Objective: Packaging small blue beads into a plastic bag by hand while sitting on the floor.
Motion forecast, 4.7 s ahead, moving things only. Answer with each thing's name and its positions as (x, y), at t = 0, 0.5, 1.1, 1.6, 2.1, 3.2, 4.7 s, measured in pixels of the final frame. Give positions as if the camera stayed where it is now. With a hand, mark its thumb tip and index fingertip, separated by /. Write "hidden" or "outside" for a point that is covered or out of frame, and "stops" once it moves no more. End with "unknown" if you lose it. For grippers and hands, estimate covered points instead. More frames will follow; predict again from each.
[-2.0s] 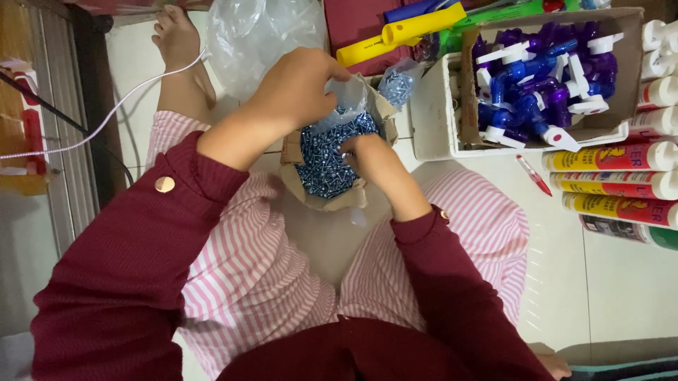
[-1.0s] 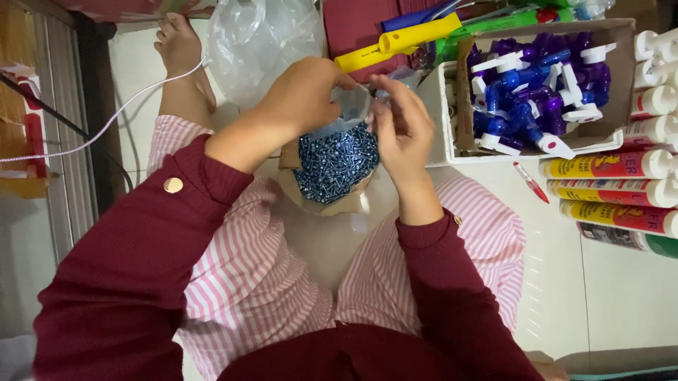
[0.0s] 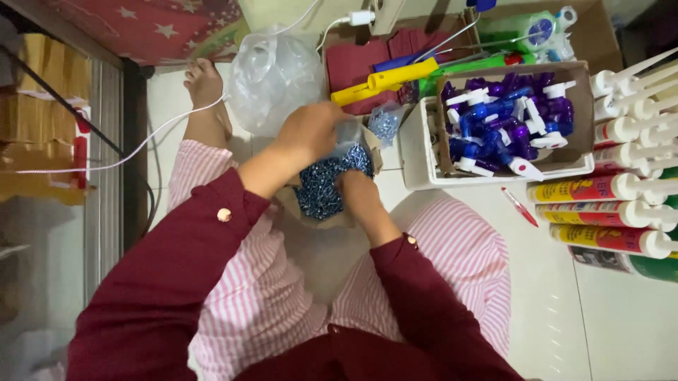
left hand: (331, 133)/(346, 119) (317, 131)/(335, 122) (324, 134)/(337, 119) (331, 136)/(344, 122) (330, 125)/(336, 110) (338, 135)/(348, 114) (336, 150)/(350, 116)
right hand: (345, 187)/(339, 190) (335, 169)/(333, 161) (341, 133)/(344, 115) (348, 128)/(344, 116) (334, 188)/(336, 174) (356, 134)/(363, 116) (354, 144)/(360, 136)

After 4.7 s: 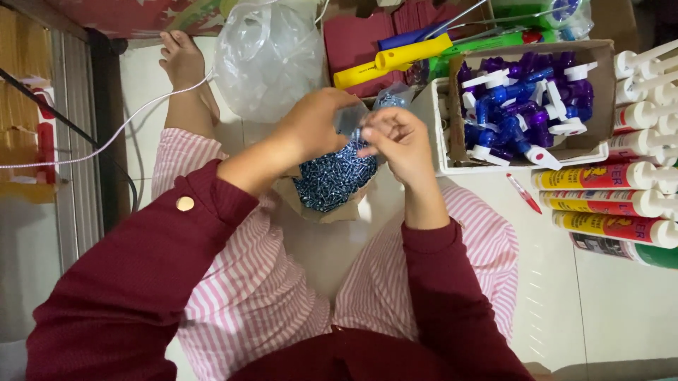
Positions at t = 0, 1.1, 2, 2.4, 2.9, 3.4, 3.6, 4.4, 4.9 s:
left hand: (343, 139)/(358, 99) (334, 124)/(345, 94) (338, 128)/(351, 97) (339, 130)/(353, 102) (332, 121)/(344, 120) (324, 123)/(337, 117) (324, 121)/(338, 110) (325, 121)/(340, 103) (334, 126)/(348, 103)
right hand: (364, 131)/(371, 122) (331, 174)/(331, 178) (353, 125)/(354, 111) (344, 123)/(353, 101) (368, 142)/(359, 150) (351, 170)/(347, 177) (347, 168)/(342, 168) (334, 174)/(331, 170) (370, 123)/(360, 104)

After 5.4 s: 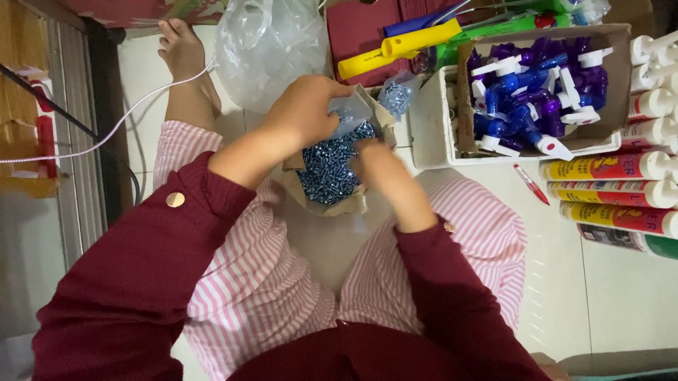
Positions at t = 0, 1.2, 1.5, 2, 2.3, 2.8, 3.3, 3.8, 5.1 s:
left hand: (333, 114)/(350, 91) (335, 114)/(351, 93) (341, 118)/(356, 95) (340, 114)/(352, 93) (336, 111)/(348, 88) (332, 110)/(345, 87) (335, 110)/(349, 87) (329, 115)/(345, 102) (327, 127)/(344, 99)
right hand: (357, 164)/(357, 155) (373, 121)/(370, 106) (377, 108)/(377, 91) (351, 106)/(354, 86) (366, 138)/(362, 135) (345, 169)/(343, 172) (351, 145)/(351, 136) (374, 108)/(350, 93) (336, 175)/(330, 177)

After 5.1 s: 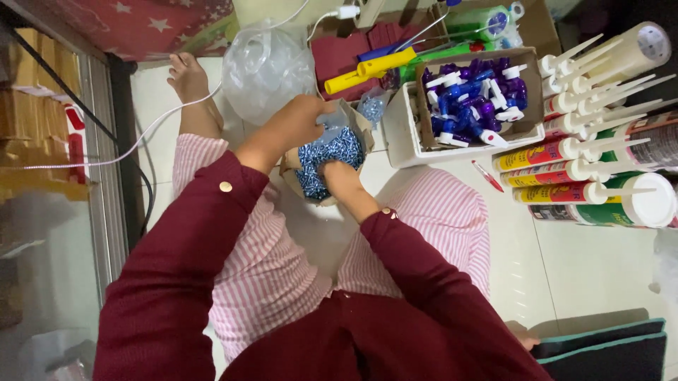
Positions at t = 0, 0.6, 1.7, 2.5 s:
left hand: (322, 128)/(333, 106) (333, 133)/(345, 112) (315, 126)/(323, 125) (316, 122)/(328, 118)
right hand: (328, 174)/(323, 176) (357, 124)/(360, 115) (338, 172)/(331, 174) (342, 109)/(331, 105)

